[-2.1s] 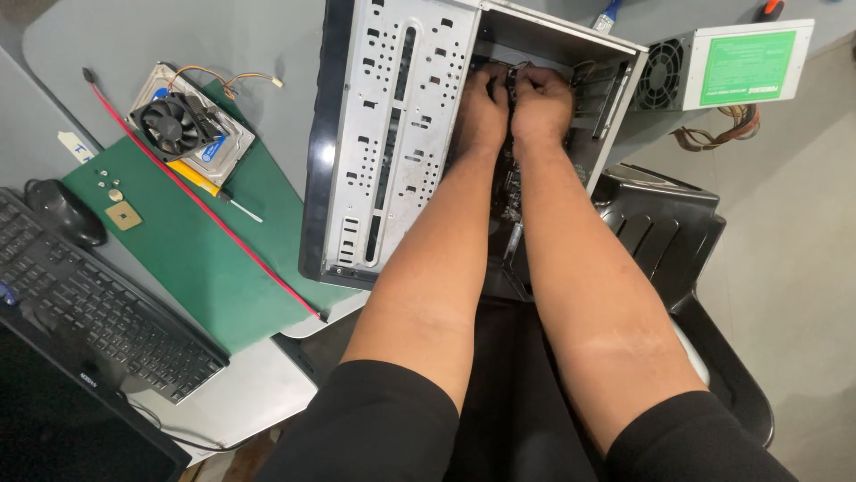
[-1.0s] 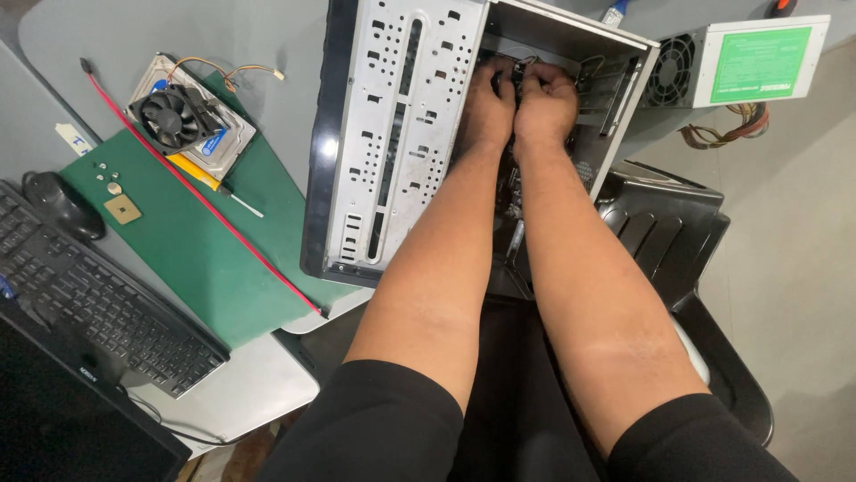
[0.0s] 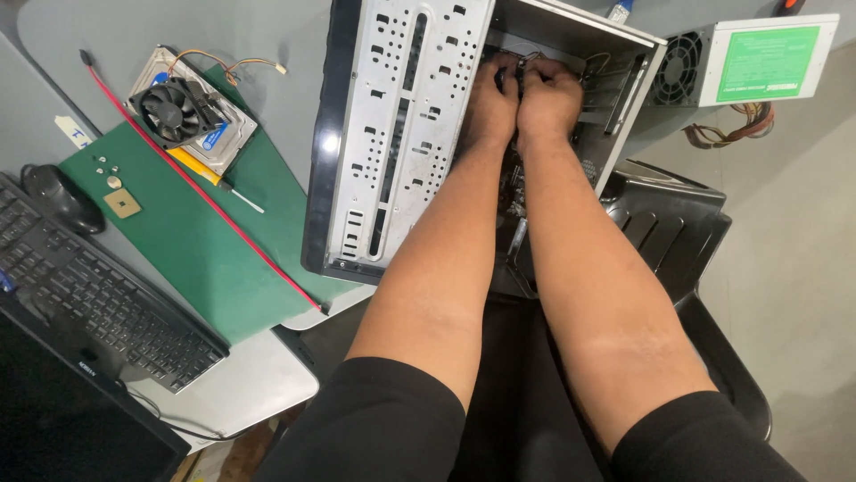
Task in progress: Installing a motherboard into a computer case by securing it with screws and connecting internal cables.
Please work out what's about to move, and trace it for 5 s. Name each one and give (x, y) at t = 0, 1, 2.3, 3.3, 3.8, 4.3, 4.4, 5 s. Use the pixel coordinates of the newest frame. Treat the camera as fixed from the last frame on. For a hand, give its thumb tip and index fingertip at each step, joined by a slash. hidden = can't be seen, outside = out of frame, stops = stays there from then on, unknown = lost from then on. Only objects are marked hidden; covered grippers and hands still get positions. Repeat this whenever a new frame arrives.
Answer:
left hand: (510, 73)/(508, 61) (511, 74)/(511, 62) (512, 74)/(511, 60) (515, 63)/(520, 65) (520, 61)/(526, 62) (523, 62)/(524, 64) (523, 62)/(526, 64) (510, 67)/(514, 57)

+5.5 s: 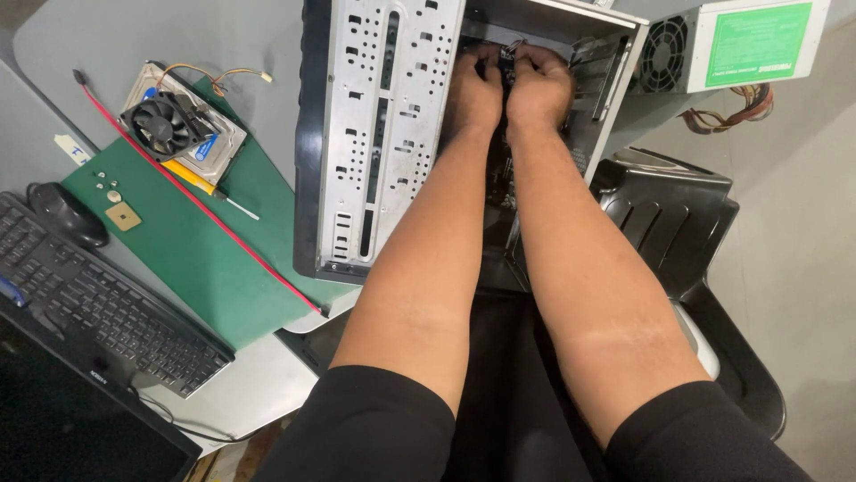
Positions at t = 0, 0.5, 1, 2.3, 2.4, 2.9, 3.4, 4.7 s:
left hand: (491, 58)/(492, 52) (505, 57)/(499, 60) (511, 51)/(505, 49) (508, 58)/(499, 54) (508, 57)/(501, 53) (507, 58)/(509, 66) stops

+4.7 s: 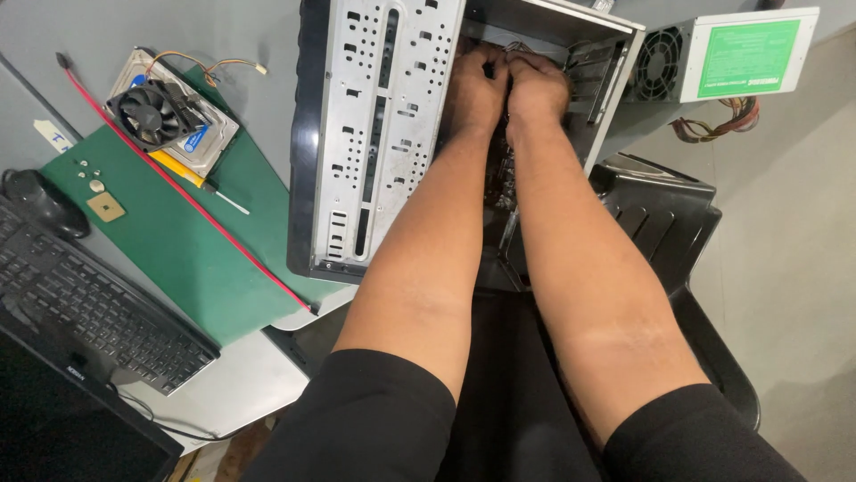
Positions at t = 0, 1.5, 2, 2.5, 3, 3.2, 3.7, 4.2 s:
left hand: (502, 59)/(502, 63) (502, 60)/(496, 54) (476, 64)/(476, 56) (503, 71)/(511, 53) (504, 68)/(510, 58) (501, 67)/(506, 59) (499, 69)/(506, 59) (495, 62)/(496, 43)
right hand: (512, 65)/(508, 53) (518, 61)/(515, 52) (517, 62)/(514, 53) (525, 60)/(526, 67) (524, 59)/(526, 66) (516, 49)/(519, 53) (510, 58)/(530, 65) (518, 53)/(520, 53)

